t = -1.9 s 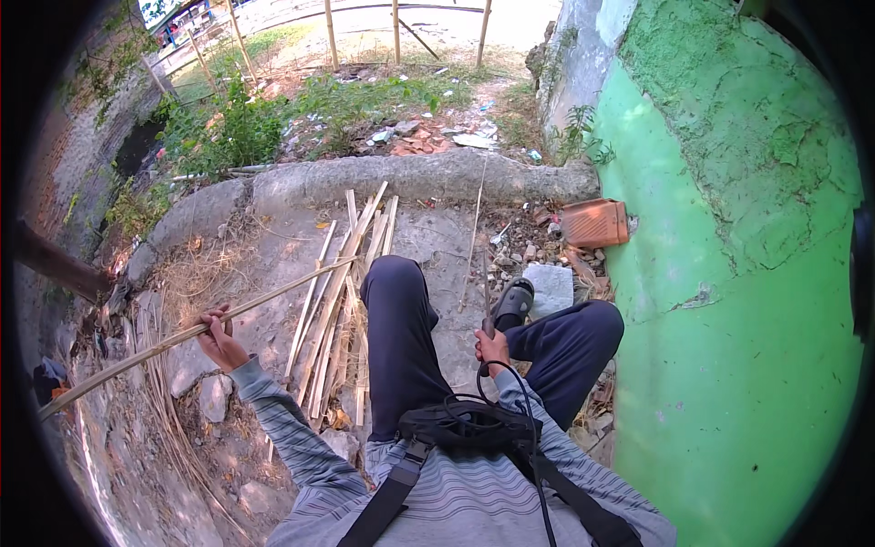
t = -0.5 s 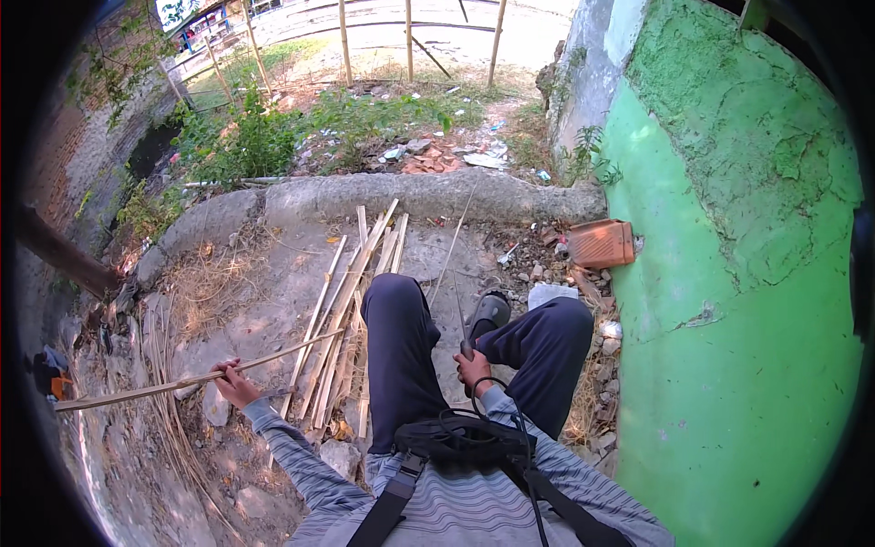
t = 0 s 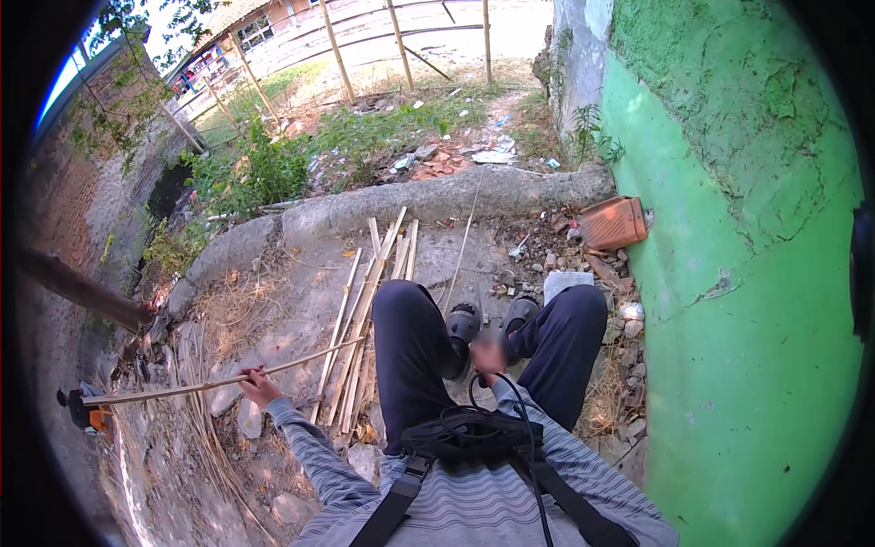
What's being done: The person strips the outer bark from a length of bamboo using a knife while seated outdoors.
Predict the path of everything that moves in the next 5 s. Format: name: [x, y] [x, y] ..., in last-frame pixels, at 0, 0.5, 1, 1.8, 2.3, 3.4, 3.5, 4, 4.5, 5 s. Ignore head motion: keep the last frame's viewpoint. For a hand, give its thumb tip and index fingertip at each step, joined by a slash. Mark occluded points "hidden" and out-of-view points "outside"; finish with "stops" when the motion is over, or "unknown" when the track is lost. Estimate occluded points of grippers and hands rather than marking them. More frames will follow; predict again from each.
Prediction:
long bamboo strip: [230, 382] [230, 369] [230, 369] [232, 380] [235, 371] [265, 288] [266, 281] [226, 288] [328, 276] [277, 275]
long knife with dark handle: [485, 335] [488, 315] [491, 314] [488, 313] [489, 318] [501, 320] [501, 320] [498, 320] [509, 325] [503, 313]
left hand: [251, 370]/[250, 368] [250, 362]/[250, 360] [251, 362]/[251, 359] [252, 370]/[252, 369] [255, 362]/[254, 360] [298, 284]/[298, 283] [299, 281]/[299, 280] [252, 300]/[249, 294] [327, 310]/[327, 295] [293, 332]/[292, 318]
right hand: [472, 345]/[476, 348] [476, 341]/[481, 345] [478, 340]/[481, 345] [477, 342]/[482, 344] [479, 342]/[483, 347] [489, 348]/[492, 352] [489, 348]/[492, 352] [488, 349]/[490, 353] [496, 348]/[498, 351] [486, 337]/[489, 343]

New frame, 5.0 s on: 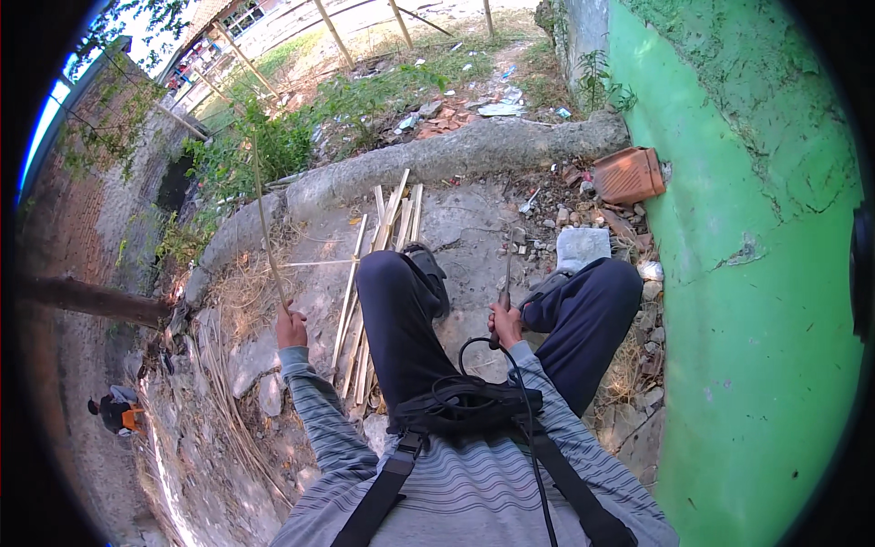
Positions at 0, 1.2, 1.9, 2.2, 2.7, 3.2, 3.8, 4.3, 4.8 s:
long bamboo strip: [271, 260] [372, 305] [374, 301] [305, 316] [208, 246] [239, 155] [368, 183] [375, 185] [344, 196]
long knife with dark handle: [507, 276] [526, 294] [524, 305] [525, 306] [512, 290] [523, 274] [510, 278] [501, 272] [498, 271]
left hand: [292, 314]/[290, 301] [385, 343]/[373, 334] [389, 352]/[384, 351] [314, 355]/[307, 350] [222, 265]/[230, 269] [238, 152]/[263, 146] [398, 199]/[409, 202] [406, 203]/[412, 191] [393, 189]/[409, 195]
right hand: [491, 303]/[494, 309] [514, 320]/[518, 321] [512, 329]/[515, 331] [510, 329]/[513, 333] [501, 315]/[505, 322] [506, 301]/[508, 311] [499, 304]/[498, 312] stops

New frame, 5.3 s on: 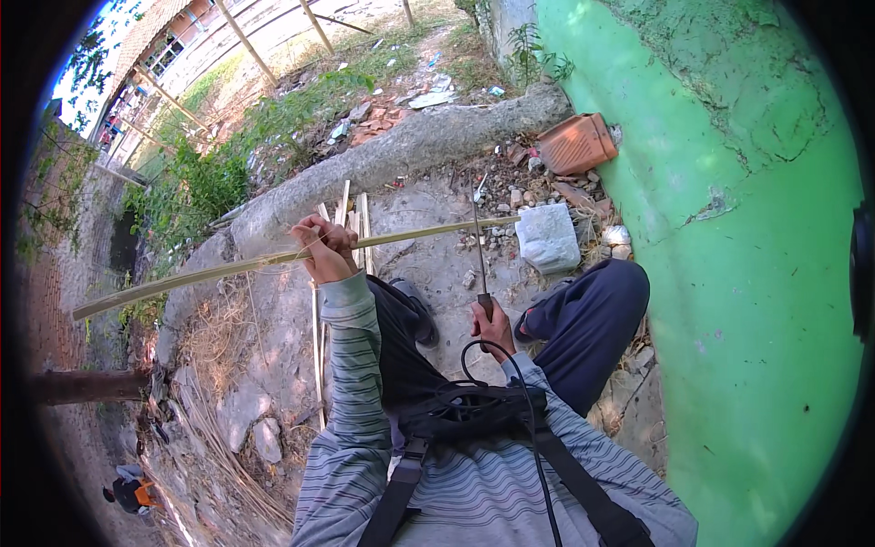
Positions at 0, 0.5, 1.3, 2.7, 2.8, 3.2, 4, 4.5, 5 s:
long bamboo strip: [301, 254] [329, 236] [324, 243] [387, 214] [397, 212] [407, 214] [454, 188] [417, 209] [411, 193]
long knife with dark handle: [483, 271] [483, 273] [497, 272] [534, 270] [536, 273] [539, 274] [550, 281] [553, 273] [533, 262]
left hand: [294, 228]/[323, 223] [346, 212]/[375, 218] [326, 219]/[355, 220] [407, 189]/[431, 196] [413, 186]/[437, 197] [428, 183]/[455, 197] [402, 160]/[427, 177] [418, 180]/[445, 197] [450, 165]/[471, 191]
right hand: [476, 304]/[477, 310] [481, 307]/[487, 311] [489, 306]/[500, 307] [515, 307]/[521, 312] [517, 307]/[520, 316] [521, 308]/[521, 318] [534, 313]/[540, 319] [538, 306]/[540, 315] [515, 296]/[518, 298]

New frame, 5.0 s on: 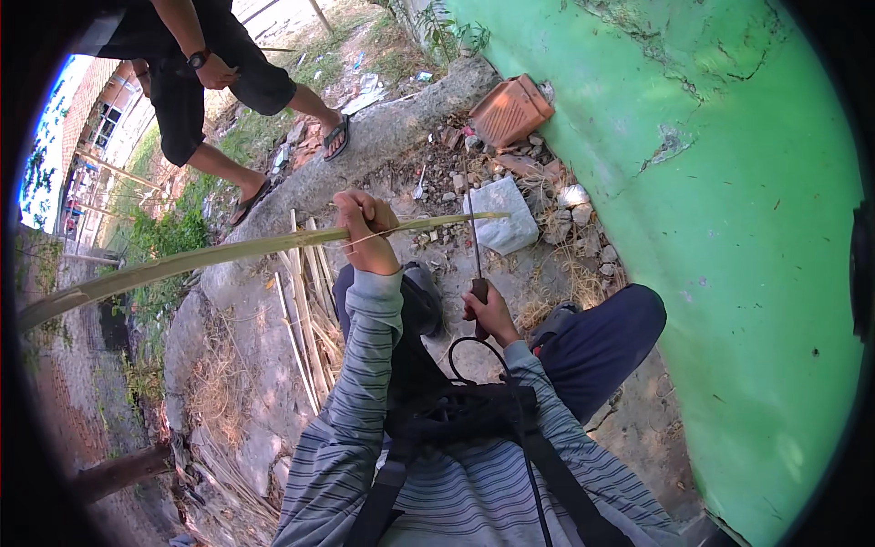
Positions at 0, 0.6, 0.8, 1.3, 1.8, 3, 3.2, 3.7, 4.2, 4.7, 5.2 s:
long bamboo strip: [304, 238] [309, 208] [304, 226] [305, 231] [298, 249] [301, 308] [298, 309] [301, 316] [303, 309] [297, 309] [303, 328]
long knife with dark handle: [477, 253] [476, 247] [469, 249] [463, 247] [472, 246] [438, 242] [447, 237] [446, 241] [476, 244] [477, 245] [467, 241]
left hand: [333, 197]/[366, 214] [332, 172]/[363, 192] [326, 186]/[358, 206] [327, 193]/[360, 209] [324, 208]/[355, 225] [336, 249]/[351, 278] [326, 252]/[348, 279] [328, 256]/[352, 288] [328, 252]/[353, 284] [326, 253]/[351, 283] [329, 264]/[355, 294]

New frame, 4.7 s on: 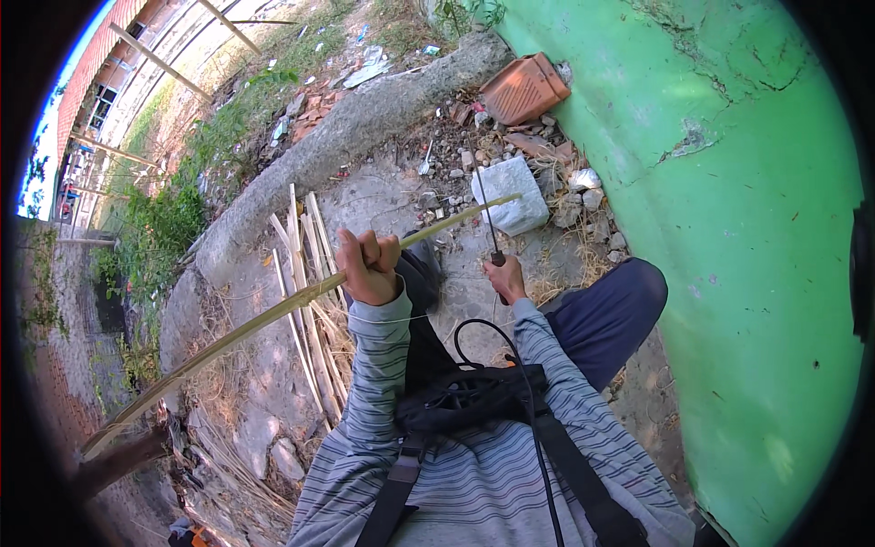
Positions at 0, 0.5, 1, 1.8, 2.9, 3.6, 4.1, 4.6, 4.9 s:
long bamboo strip: [304, 297] [310, 319] [307, 316] [309, 316] [313, 321] [309, 314] [305, 306] stops
left hand: [336, 234]/[363, 267] [340, 247]/[368, 279] [341, 249]/[364, 281] [343, 248]/[363, 280] [350, 253]/[366, 281] [343, 247]/[367, 279] [330, 251]/[363, 276] [325, 262]/[369, 262] [319, 270]/[384, 266]

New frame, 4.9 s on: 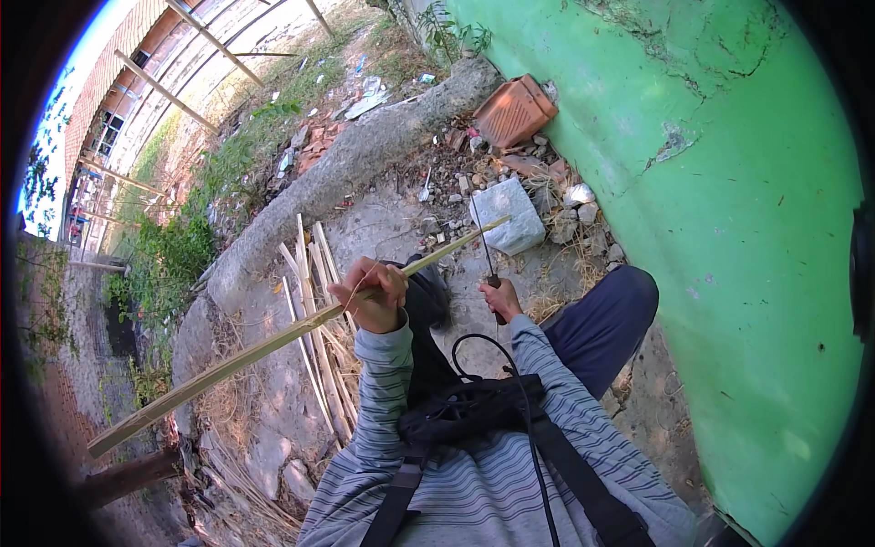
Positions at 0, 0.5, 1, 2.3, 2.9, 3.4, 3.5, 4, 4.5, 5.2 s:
long bamboo strip: [314, 320] [310, 321] [312, 317] [311, 322] [314, 319] [313, 320] [312, 320] [302, 292] [293, 254] [292, 260]
long knife with dark handle: [485, 246] [484, 249] [462, 240] [442, 243] [453, 239] [458, 238] [461, 237] [497, 244] [484, 239] [492, 235]
left hand: [323, 287]/[382, 284] [326, 290]/[386, 290] [329, 292]/[383, 295] [325, 293]/[377, 301] [328, 290]/[380, 301] [329, 290]/[381, 301] [331, 288]/[382, 300] [331, 257]/[380, 272] [309, 226]/[356, 248] [316, 224]/[354, 252]
right hand: [481, 285]/[484, 292] [483, 285]/[487, 294] [470, 285]/[480, 291] [467, 288]/[475, 291] [474, 286]/[482, 290] [476, 286]/[484, 292] [480, 286]/[488, 292] [482, 279]/[489, 286] [480, 274]/[487, 284] [489, 268]/[495, 275]

